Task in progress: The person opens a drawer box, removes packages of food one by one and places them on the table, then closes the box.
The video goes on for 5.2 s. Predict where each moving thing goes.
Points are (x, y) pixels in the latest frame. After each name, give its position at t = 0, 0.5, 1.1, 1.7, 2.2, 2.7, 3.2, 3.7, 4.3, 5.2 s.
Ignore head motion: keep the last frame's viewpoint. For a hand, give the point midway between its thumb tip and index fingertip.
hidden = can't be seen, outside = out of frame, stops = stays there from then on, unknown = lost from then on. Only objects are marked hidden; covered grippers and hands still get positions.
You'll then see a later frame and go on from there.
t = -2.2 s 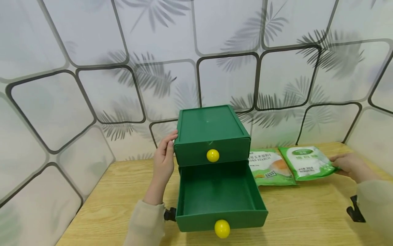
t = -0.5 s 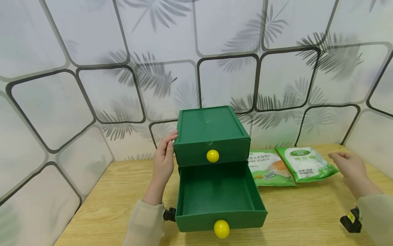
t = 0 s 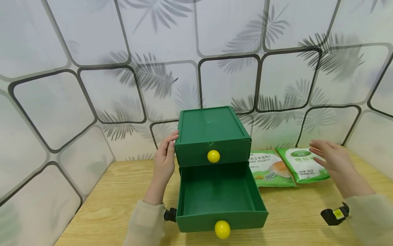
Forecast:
green drawer with yellow knob: (220, 200) (220, 200) (220, 200) (220, 200) (220, 200) (220, 200) (220, 200) (217, 202) (217, 202) (216, 191)
right hand: (310, 140) (293, 133) (280, 128) (272, 135) (249, 161) (235, 192) (224, 215) (222, 222) (221, 220) (218, 197)

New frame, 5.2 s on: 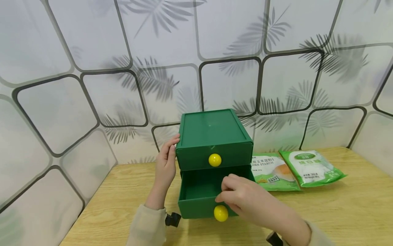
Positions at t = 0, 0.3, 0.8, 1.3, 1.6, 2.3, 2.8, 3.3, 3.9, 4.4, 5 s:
green drawer with yellow knob: (217, 195) (217, 191) (215, 187) (213, 182) (213, 179) stops
right hand: (220, 201) (219, 199) (220, 192) (221, 192) (221, 191) (219, 185) (219, 175) (219, 191) (217, 207) stops

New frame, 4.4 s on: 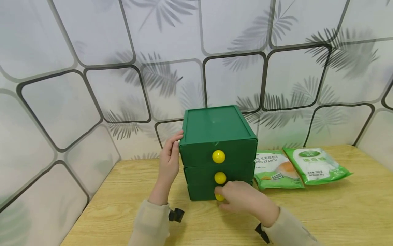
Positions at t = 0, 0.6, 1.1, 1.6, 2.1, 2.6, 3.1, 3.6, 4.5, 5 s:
green drawer with yellow knob: (216, 192) (216, 192) (216, 195) (217, 203) (219, 209) (223, 212) (225, 214) (226, 217) stops
right hand: (221, 203) (219, 202) (221, 207) (222, 220) (223, 231) (223, 242) (224, 245) outside (223, 236) (220, 227)

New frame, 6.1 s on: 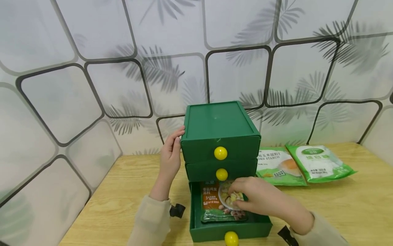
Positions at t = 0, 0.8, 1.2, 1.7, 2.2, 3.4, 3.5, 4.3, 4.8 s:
green and brown soup mix packet: (223, 200) (223, 200) (223, 200) (220, 201) (214, 201) (214, 202) (214, 201) (216, 199) (222, 203)
right hand: (230, 202) (236, 202) (238, 213) (236, 215) (233, 210) (227, 192) (227, 192) (227, 192) (231, 193)

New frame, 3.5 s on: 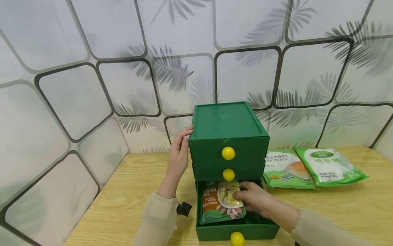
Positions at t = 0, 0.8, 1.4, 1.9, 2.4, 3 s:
green and brown soup mix packet: (222, 201) (225, 200) (230, 202) (243, 206) (266, 207) (295, 201)
right hand: (233, 192) (234, 192) (238, 193) (249, 195) (273, 196) (300, 186)

